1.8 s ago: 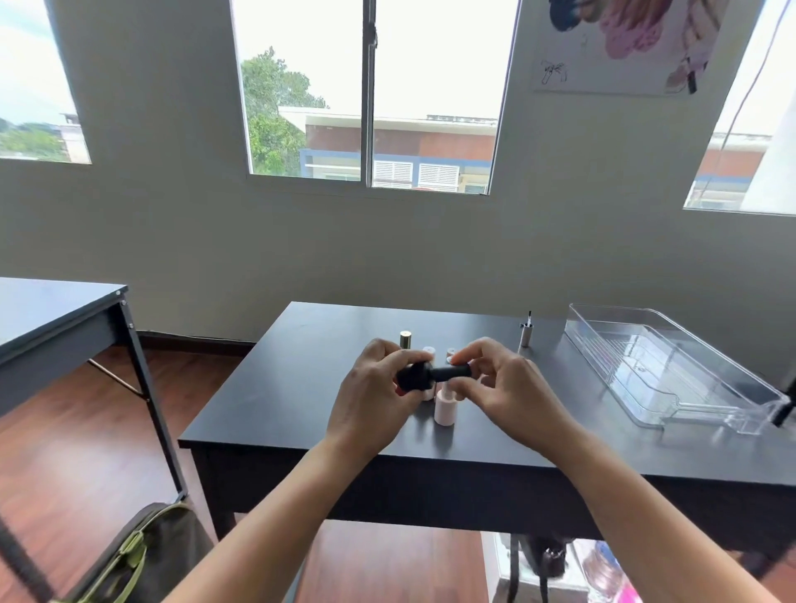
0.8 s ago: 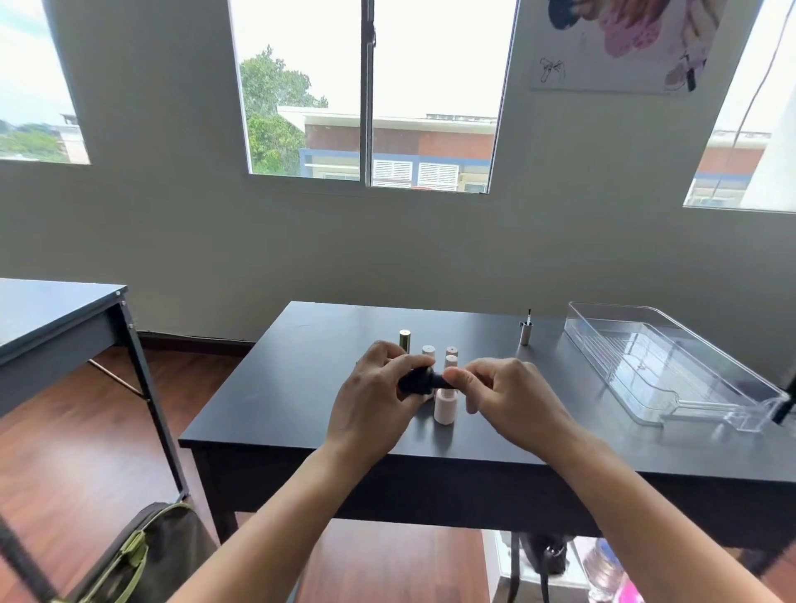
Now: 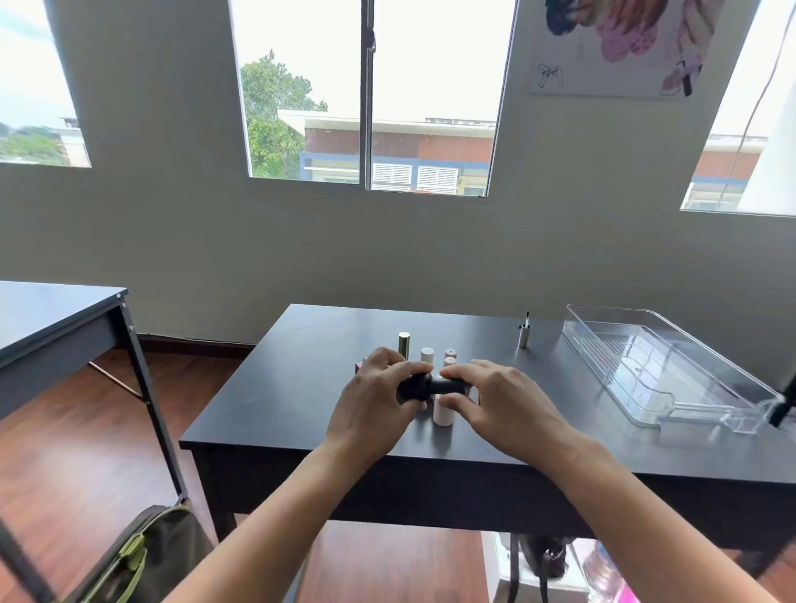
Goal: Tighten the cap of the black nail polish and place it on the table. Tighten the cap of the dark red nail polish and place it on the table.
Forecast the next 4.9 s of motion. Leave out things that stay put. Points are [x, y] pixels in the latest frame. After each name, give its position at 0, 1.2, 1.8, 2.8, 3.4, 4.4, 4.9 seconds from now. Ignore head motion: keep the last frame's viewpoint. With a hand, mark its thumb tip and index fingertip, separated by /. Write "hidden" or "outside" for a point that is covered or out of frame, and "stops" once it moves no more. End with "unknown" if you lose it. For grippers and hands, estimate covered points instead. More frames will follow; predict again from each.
black nail polish bottle: [419, 387] [419, 383] [413, 354] [409, 403] stops
dark red nail polish bottle: [359, 367] [359, 367] [359, 367] [364, 370] [384, 384] [399, 382] [398, 384]
rose gold brush cap: [524, 334] [523, 333] [524, 334] [472, 352] [442, 369] [432, 378] [430, 378]
left hand: [421, 400]/[430, 362] [421, 413]/[411, 387] [425, 410]/[412, 378] [371, 373]/[361, 364] [393, 395]/[388, 378] [411, 398]/[416, 369] [411, 400]/[416, 370]
right hand: [441, 392]/[436, 378] [523, 345]/[528, 349] [527, 341]/[521, 334] [464, 363]/[468, 345] [438, 377]/[430, 364] [438, 355]/[456, 393] [436, 371]/[446, 379]

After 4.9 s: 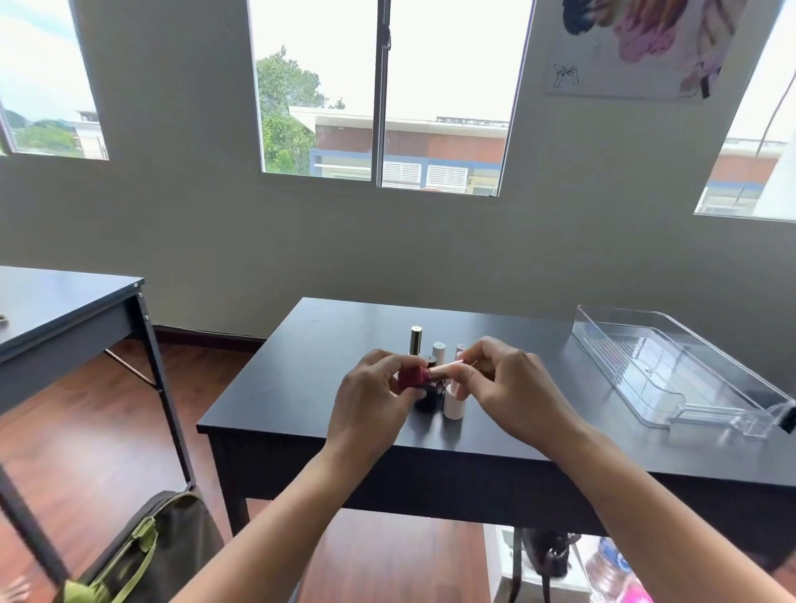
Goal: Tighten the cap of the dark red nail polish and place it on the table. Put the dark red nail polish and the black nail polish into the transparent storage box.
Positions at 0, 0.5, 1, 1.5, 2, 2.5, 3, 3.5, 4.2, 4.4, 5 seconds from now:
black nail polish bottle: [428, 399] [428, 399] [428, 399] [428, 399] [428, 399] [428, 399] [428, 399] [441, 384] [558, 315] [662, 313] [691, 318]
dark red nail polish bottle: [412, 375] [411, 381] [414, 380] [421, 386] [425, 395] [415, 400] [418, 407] [418, 409] [476, 324] [571, 310] [631, 316]
rose gold brush cap: [444, 370] [447, 375] [451, 374] [450, 385] [447, 398] [440, 389] [420, 382] [419, 379] [481, 288] [580, 275] [638, 298]
left hand: [423, 392]/[429, 363] [422, 398]/[428, 368] [421, 395]/[430, 366] [423, 396]/[436, 369] [420, 409]/[428, 387] [423, 410]/[424, 386] [424, 412]/[412, 391] [426, 383]/[421, 372] [471, 292]/[464, 282] [568, 282]/[558, 271] [633, 303]/[628, 299]
right hand: [449, 364]/[459, 372] [448, 387]/[455, 357] [447, 382]/[456, 360] [453, 389]/[443, 373] [449, 395]/[450, 402] [460, 374]/[460, 372] [459, 354]/[462, 334] [422, 358]/[423, 344] [524, 294]/[519, 293] [611, 293]/[605, 293] [656, 312]/[652, 314]

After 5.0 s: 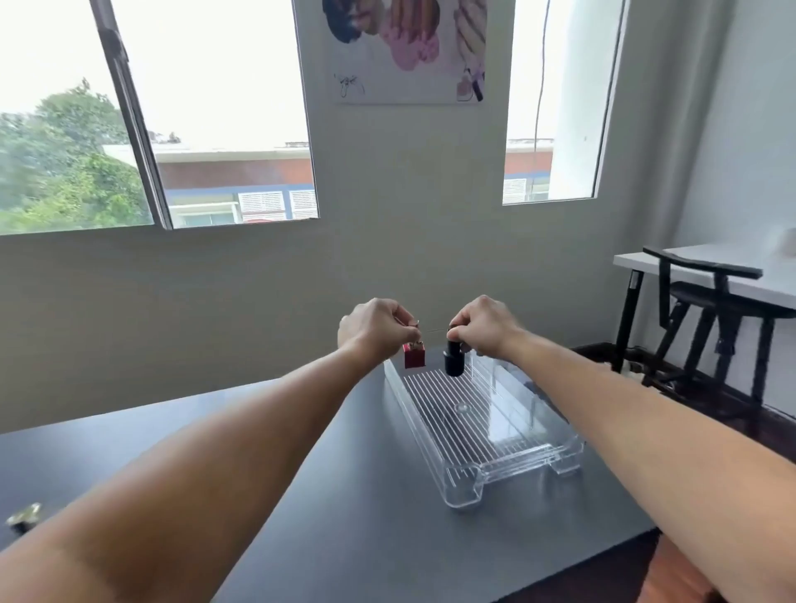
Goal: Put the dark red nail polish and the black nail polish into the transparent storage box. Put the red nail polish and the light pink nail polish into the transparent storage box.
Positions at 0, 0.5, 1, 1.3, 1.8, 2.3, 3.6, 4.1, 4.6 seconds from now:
black nail polish bottle: [454, 359] [429, 355] [423, 353] stops
rose gold brush cap: [414, 332] [403, 340] [402, 340] [402, 339] [394, 344] [384, 350] stops
red nail polish with gold cap: outside outside outside outside outside outside [165, 365] [442, 350] [445, 348]
square light pink nail polish: [75, 586] [75, 586] [75, 586] [75, 586] [75, 586] [75, 586] [375, 367] [486, 344] [466, 342]
left hand: [421, 332]/[415, 328] [407, 336]/[404, 334] [402, 336]/[399, 331] [402, 336]/[398, 322] [283, 378]/[282, 349] [46, 540]/[68, 492] [192, 308]/[186, 292] [451, 326]/[445, 313] [449, 323]/[447, 314]
right hand: [450, 334]/[448, 337] [429, 336]/[424, 333] [422, 346]/[419, 332] [425, 349]/[424, 327] [358, 384]/[363, 358] [141, 528]/[141, 479] [402, 331]/[387, 323] [492, 330]/[486, 318] [476, 324]/[465, 324]

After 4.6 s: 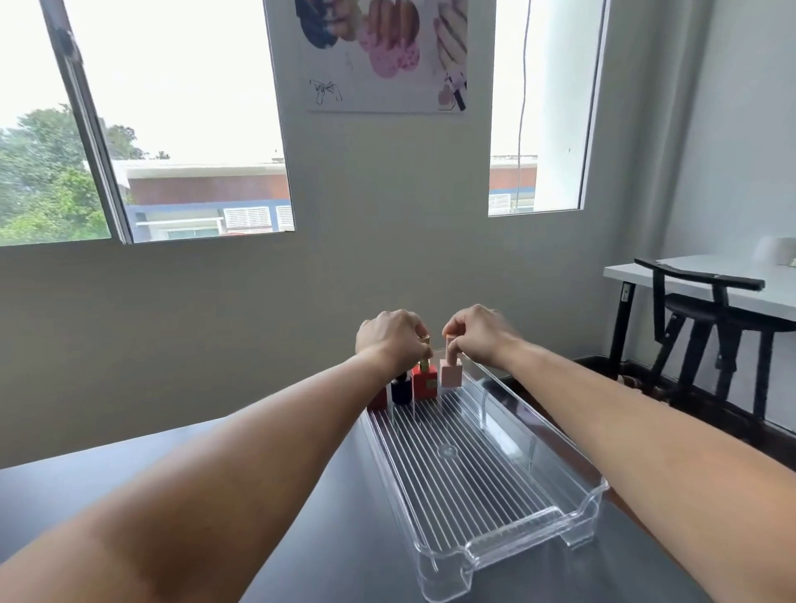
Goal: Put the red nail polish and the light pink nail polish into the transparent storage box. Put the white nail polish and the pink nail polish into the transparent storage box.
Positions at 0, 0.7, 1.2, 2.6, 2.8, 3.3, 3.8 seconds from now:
white nail polish bottle: outside outside outside [209, 503] [363, 407] [426, 397] [433, 401]
round pale pink nail polish: outside outside outside [373, 439] [472, 383] [465, 381] [462, 390]
left hand: [430, 348]/[427, 338] [378, 349]/[381, 326] outside/[21, 497] [210, 462]/[214, 442] [364, 381]/[358, 366] [430, 377]/[426, 374] [439, 383]/[429, 380]
right hand: [461, 349]/[449, 348] [452, 351]/[445, 319] [130, 576]/[163, 480] [366, 404]/[370, 399] [470, 351]/[467, 331] [471, 346]/[459, 351] [474, 367]/[463, 371]

